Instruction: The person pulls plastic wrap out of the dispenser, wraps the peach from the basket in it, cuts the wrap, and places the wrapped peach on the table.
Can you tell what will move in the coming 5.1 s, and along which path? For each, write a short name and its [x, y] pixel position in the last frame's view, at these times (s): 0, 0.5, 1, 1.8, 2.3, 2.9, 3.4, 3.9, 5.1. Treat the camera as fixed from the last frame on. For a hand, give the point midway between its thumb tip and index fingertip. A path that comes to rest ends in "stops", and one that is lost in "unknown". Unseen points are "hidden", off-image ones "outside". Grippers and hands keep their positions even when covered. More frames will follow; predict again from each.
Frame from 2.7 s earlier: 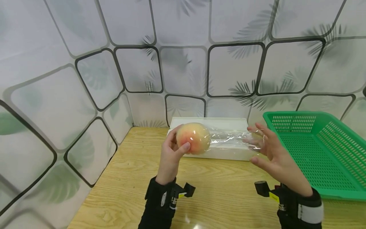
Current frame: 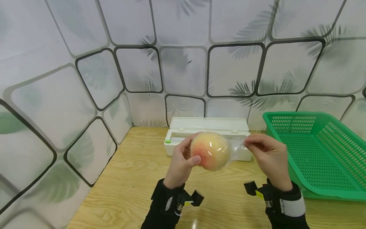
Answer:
yellow-pink peach: [210, 151] [216, 156] [218, 159] [220, 160] [220, 162] [219, 159] [214, 149] [217, 149] [218, 152]
clear plastic wrap sheet: [225, 149] [224, 155] [223, 157] [223, 160] [223, 162] [221, 158] [216, 148] [219, 149] [219, 151]
left hand: [203, 144] [209, 149] [212, 150] [213, 151] [215, 152] [212, 150] [208, 143] [212, 145] [213, 148]
right hand: [245, 143] [238, 144] [235, 147] [229, 151] [229, 153] [229, 148] [229, 140] [223, 145] [223, 146]

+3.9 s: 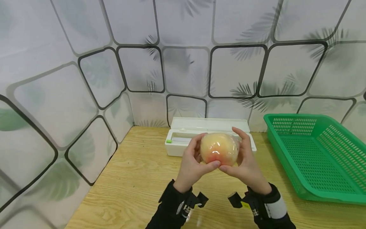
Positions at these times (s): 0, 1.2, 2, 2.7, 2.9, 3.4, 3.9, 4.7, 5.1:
yellow-pink peach: [218, 150] [220, 153] [208, 143] [211, 146] [213, 148] [215, 150] [216, 152] [219, 156] [222, 157]
clear plastic wrap sheet: [220, 149] [221, 152] [208, 142] [211, 146] [213, 147] [215, 150] [216, 151] [219, 156] [222, 157]
left hand: [213, 146] [215, 148] [206, 141] [208, 148] [210, 149] [213, 151] [213, 152] [216, 157] [219, 159]
right hand: [225, 146] [225, 147] [219, 145] [220, 145] [220, 145] [218, 146] [218, 147] [218, 152] [220, 153]

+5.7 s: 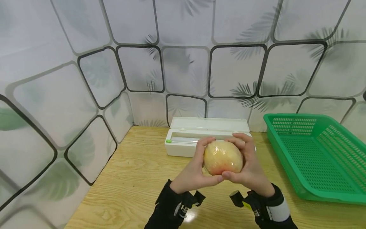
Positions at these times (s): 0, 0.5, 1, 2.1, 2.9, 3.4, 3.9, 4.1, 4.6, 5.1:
yellow-pink peach: [223, 158] [230, 153] [226, 155] [222, 158] [217, 159] [205, 145] [207, 145] [207, 146] [209, 150] [216, 156]
clear plastic wrap sheet: [223, 157] [230, 152] [226, 154] [222, 158] [217, 159] [205, 144] [207, 144] [207, 145] [209, 150] [216, 156]
left hand: [220, 158] [225, 157] [224, 158] [221, 157] [217, 157] [204, 142] [206, 144] [208, 146] [210, 151] [216, 156]
right hand: [228, 152] [231, 146] [225, 150] [221, 156] [233, 142] [230, 144] [219, 147] [219, 144] [217, 148] [217, 154]

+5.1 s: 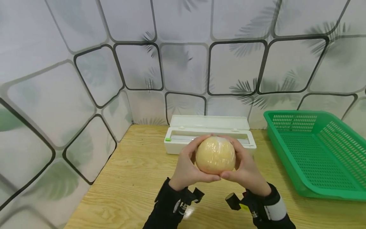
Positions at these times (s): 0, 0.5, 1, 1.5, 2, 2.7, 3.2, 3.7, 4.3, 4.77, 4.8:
yellow-pink peach: [216, 155] [216, 158] [210, 152] [209, 153] [214, 160] [217, 162] [207, 148] [202, 143] [203, 141] [206, 143] [207, 143]
clear plastic wrap sheet: [216, 155] [216, 158] [210, 151] [209, 152] [214, 159] [217, 162] [207, 148] [202, 143] [204, 141] [207, 143] [208, 143]
left hand: [216, 154] [214, 160] [211, 153] [210, 155] [214, 163] [217, 164] [204, 144] [195, 138] [194, 136] [197, 139] [197, 139]
right hand: [217, 152] [218, 150] [221, 149] [216, 152] [216, 159] [216, 159] [223, 143] [215, 148] [221, 148] [224, 149] [225, 149]

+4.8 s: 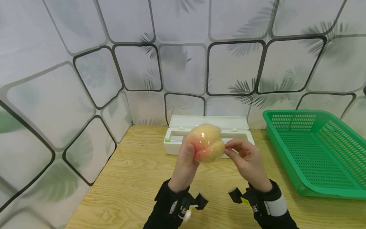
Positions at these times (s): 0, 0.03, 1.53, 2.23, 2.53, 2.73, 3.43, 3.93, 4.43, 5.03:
yellow-pink peach: [205, 143] [206, 143] [220, 147] [219, 157] [219, 157] [223, 159] [219, 158] [220, 159] [221, 164] [222, 166]
clear plastic wrap sheet: [206, 143] [207, 143] [220, 147] [219, 156] [219, 157] [223, 158] [219, 157] [220, 158] [221, 163] [222, 166]
left hand: [196, 139] [196, 139] [206, 142] [206, 137] [207, 136] [210, 138] [208, 141] [210, 143] [211, 145] [213, 147]
right hand: [223, 149] [224, 149] [242, 140] [226, 140] [226, 143] [229, 143] [222, 144] [226, 143] [224, 150] [225, 153]

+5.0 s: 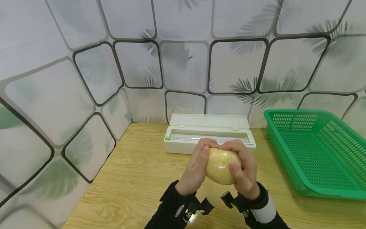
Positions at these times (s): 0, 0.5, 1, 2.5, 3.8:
yellow-pink peach: [223, 166] [225, 151] [225, 152] [218, 143] [217, 164]
clear plastic wrap sheet: [223, 165] [225, 151] [225, 152] [218, 143] [217, 164]
left hand: [214, 146] [212, 139] [212, 141] [208, 141] [209, 166]
right hand: [226, 152] [241, 136] [235, 133] [234, 141] [227, 162]

